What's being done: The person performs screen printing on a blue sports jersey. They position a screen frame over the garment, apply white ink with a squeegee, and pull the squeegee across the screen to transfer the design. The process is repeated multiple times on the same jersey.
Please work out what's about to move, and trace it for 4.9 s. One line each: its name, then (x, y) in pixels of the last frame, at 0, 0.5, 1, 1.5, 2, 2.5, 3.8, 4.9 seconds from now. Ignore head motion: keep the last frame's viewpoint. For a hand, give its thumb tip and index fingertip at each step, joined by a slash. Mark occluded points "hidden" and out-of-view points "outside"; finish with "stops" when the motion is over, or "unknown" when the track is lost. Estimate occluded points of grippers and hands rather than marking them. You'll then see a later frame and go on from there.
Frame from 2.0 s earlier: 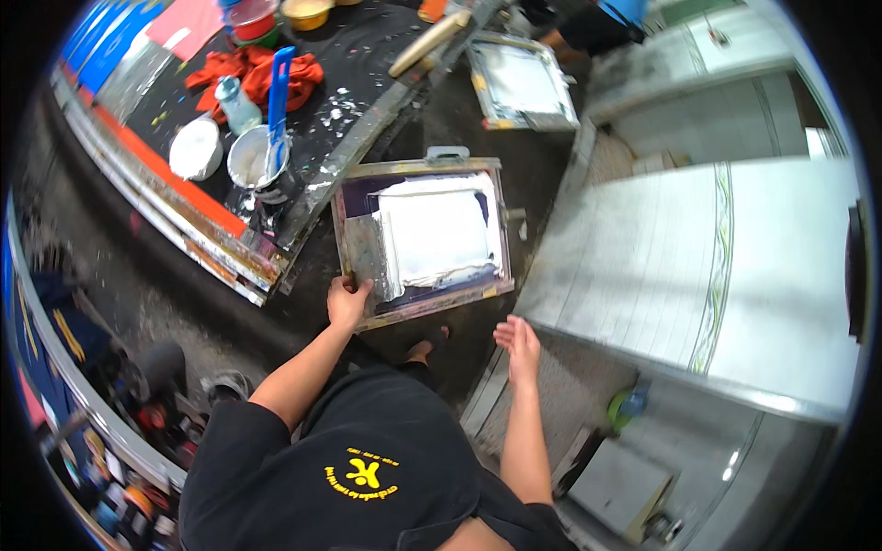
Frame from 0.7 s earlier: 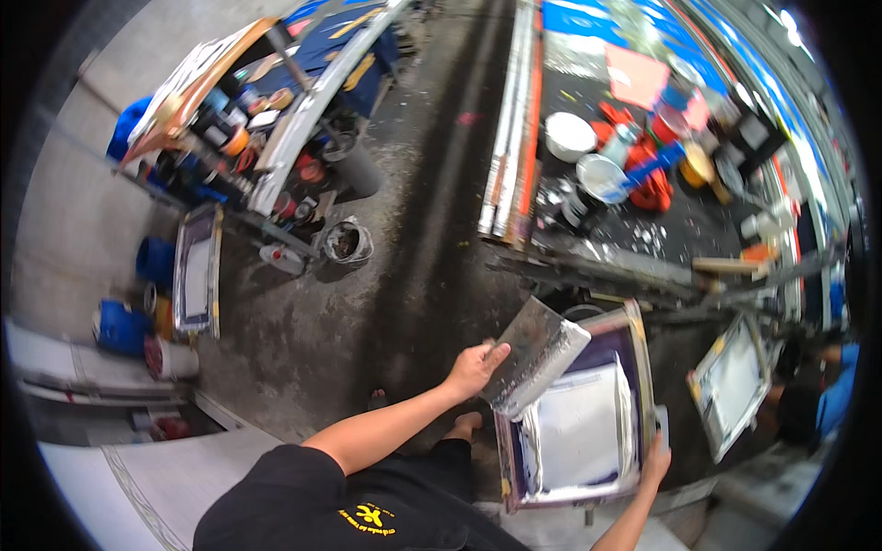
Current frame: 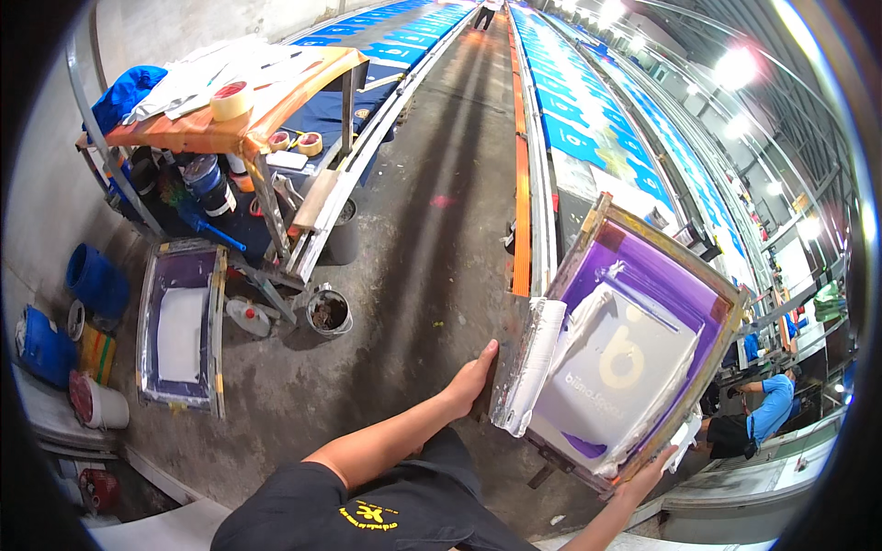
screen printing frame with purple mesh: (623, 351) (564, 173) (523, 95) (482, 48) (378, 54) (369, 76) stops
ink-stained squeegee: (524, 364) (478, 183) (479, 100) (452, 48) (373, 61) (369, 79) (344, 69) (390, 68)
left hand: (495, 340)/(512, 365) (451, 163)/(467, 184) (455, 94)/(474, 107) (433, 47)/(446, 54) (366, 57)/(369, 63) (365, 75)/(365, 83) (345, 71)/(338, 73) (388, 74)/(383, 70)
right hand: (676, 447)/(660, 441) (627, 251)/(613, 263) (591, 129)/(595, 129) (545, 56)/(549, 59) (399, 35)/(396, 36) (381, 61)/(378, 63) (352, 65)/(348, 63) (399, 64)/(390, 62)

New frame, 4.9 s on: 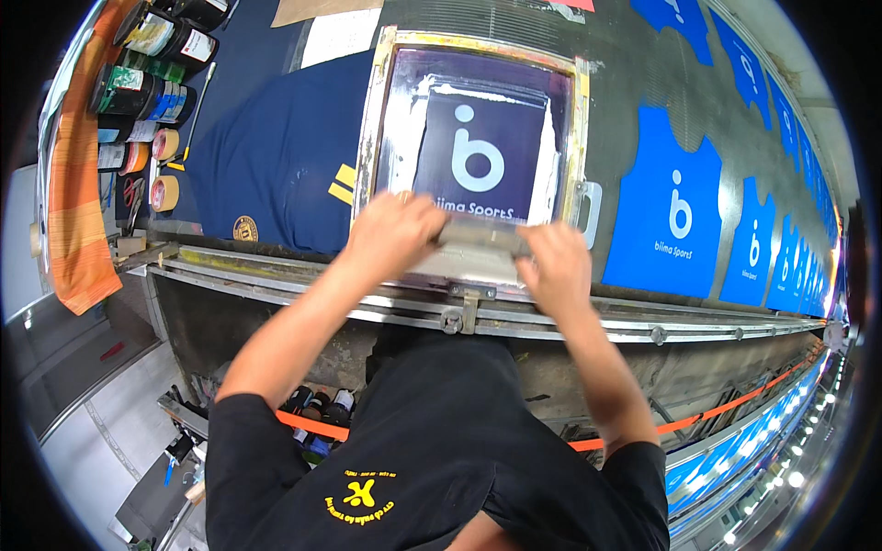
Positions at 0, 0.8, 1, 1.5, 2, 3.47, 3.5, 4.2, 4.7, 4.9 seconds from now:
ink-stained squeegee: (471, 242) (469, 194) (463, 260) (490, 76) (467, 260) (485, 261) (484, 259) (482, 85) (464, 275) (460, 299)
left hand: (432, 242)/(438, 223) (443, 198)/(435, 185) (429, 262)/(431, 244) (478, 88)/(453, 71) (427, 261)/(427, 246) (468, 265)/(455, 237) (468, 267)/(453, 239) (482, 84)/(482, 66) (441, 295)/(459, 274) (438, 311)/(455, 292)
right hand: (522, 262)/(522, 233) (513, 208)/(520, 193) (501, 270)/(508, 253) (516, 90)/(537, 82) (495, 275)/(510, 242) (601, 189)/(597, 189) (601, 188)/(597, 188) (604, 188)/(598, 187) (600, 181)/(597, 178) (599, 178)/(596, 176)

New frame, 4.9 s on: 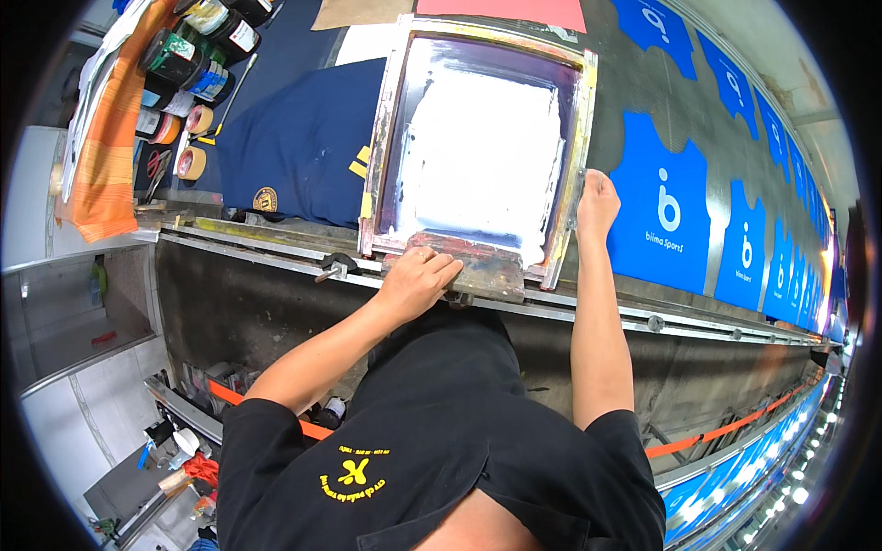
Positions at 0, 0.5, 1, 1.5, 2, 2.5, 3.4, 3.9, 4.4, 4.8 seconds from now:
screen printing frame with purple mesh: (481, 152) (600, 167) (684, 332) (598, 444) (665, 442) (669, 487) outside (392, 530) (404, 526) (405, 515)
ink-stained squeegee: (463, 269) (482, 204) (617, 275) (619, 369) hidden hidden outside (449, 537) (472, 542) outside
left hand: (442, 281)/(458, 260) (454, 189)/(466, 195) (602, 251)/(607, 271) (647, 364)/(626, 394) (653, 376)/(631, 385) (689, 449)/(668, 454) outside (462, 550)/(451, 535) outside/(475, 542) outside
right hand: (591, 171)/(588, 172) (712, 257)/(717, 239) (712, 495)/(715, 481) (710, 519)/(732, 495) outside outside (310, 534)/(306, 531) (323, 513)/(321, 509) (342, 520)/(340, 518) (347, 512)/(340, 510)

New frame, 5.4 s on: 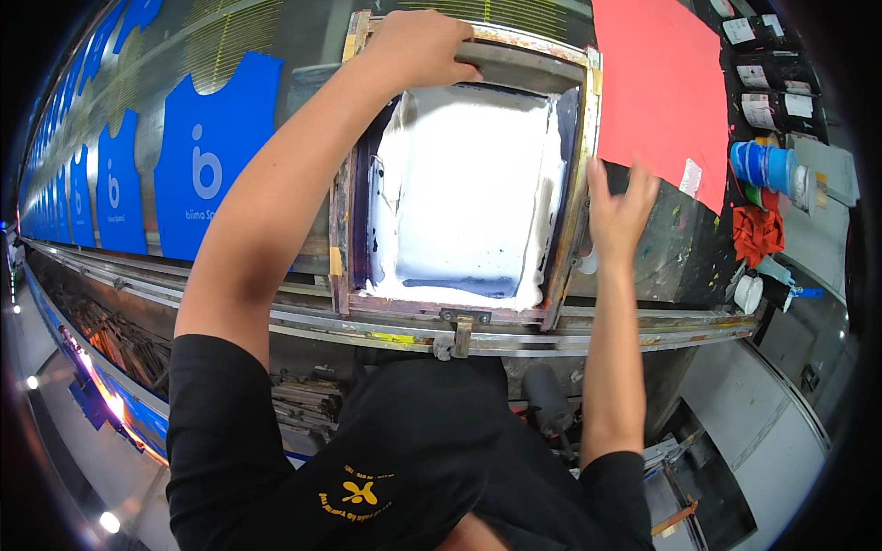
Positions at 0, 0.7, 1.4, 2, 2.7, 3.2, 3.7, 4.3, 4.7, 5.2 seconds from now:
screen printing frame with purple mesh: (466, 176) (466, 176) (466, 176) (466, 176) (466, 176) (466, 176) (471, 166) (466, 178) (290, 163) (234, 164)
ink-stained squeegee: (496, 69) (460, 259) (489, 127) (462, 270) (467, 243) (466, 254) (499, 84) (453, 300) (292, 272) (208, 219)
left hand: (470, 76)/(456, 47) (425, 251)/(424, 249) (458, 142)/(442, 112) (430, 276)/(421, 258) (428, 244)/(427, 232) (443, 272)/(430, 230) (466, 93)/(463, 69) (416, 302)/(436, 289) (262, 280)/(268, 260) (189, 230)/(189, 213)
right hand: (591, 160)/(625, 149) (511, 269)/(510, 257) (527, 150)/(552, 135) (499, 274)/(512, 258) (510, 251)/(517, 234) (540, 221)/(543, 212) (605, 183)/(600, 197) (625, 173)/(618, 169) (433, 141)/(437, 142) (311, 155)/(328, 156)

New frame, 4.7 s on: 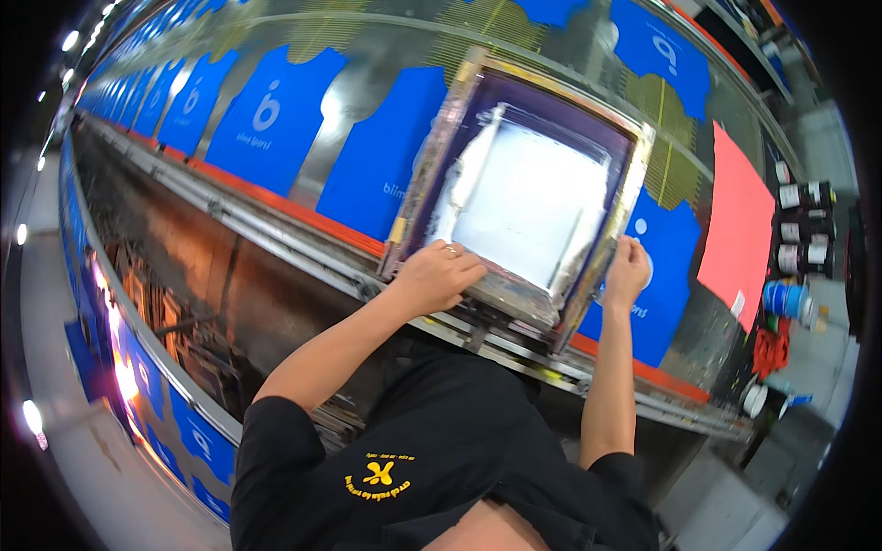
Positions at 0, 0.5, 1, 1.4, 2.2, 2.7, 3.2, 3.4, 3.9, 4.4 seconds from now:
screen printing frame with purple mesh: (521, 204) (447, 173) stops
ink-stained squeegee: (499, 292) (432, 207) (480, 114) (494, 108) (392, 279) (476, 98) (418, 209) (474, 105) (407, 239) (439, 188)
left hand: (455, 287)/(479, 272) (391, 205)/(407, 189) (452, 109)/(453, 96) (461, 107)/(454, 92) (349, 277)/(374, 256) (465, 105)/(454, 88) (395, 215)/(389, 194) (456, 113)/(444, 94) (386, 241)/(379, 223) (412, 188)/(416, 164)
right hand: (624, 238)/(619, 238) (543, 207)/(546, 214) (539, 212)/(543, 220) (527, 122)/(554, 111) (417, 309)/(421, 286) (500, 113)/(520, 109) (438, 229)/(456, 213) (491, 122)/(515, 121) (429, 256)/(446, 244) (558, 198)/(572, 203)

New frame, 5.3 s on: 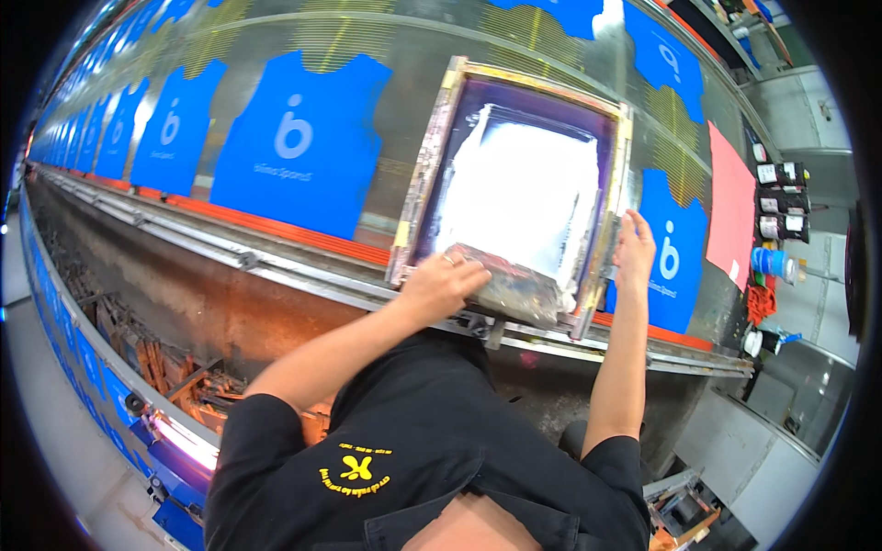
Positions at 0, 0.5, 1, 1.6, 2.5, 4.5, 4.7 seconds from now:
screen printing frame with purple mesh: (514, 197) (369, 147) (314, 142) stops
ink-stained squeegee: (499, 285) (346, 236) (279, 176) (332, 71) (259, 245) (297, 142) (316, 88)
left hand: (460, 287)/(483, 276) (311, 243)/(325, 227) (257, 177)/(258, 170) (310, 80)/(309, 69) (232, 258)/(242, 235) (275, 155)/(281, 138) (300, 98)/(301, 84)
right hand: (624, 218)/(624, 213) (492, 169)/(495, 168) (394, 156)/(406, 156) (355, 80)/(382, 57) (285, 269)/(280, 243) (397, 146)/(409, 148) (416, 160)/(427, 165)

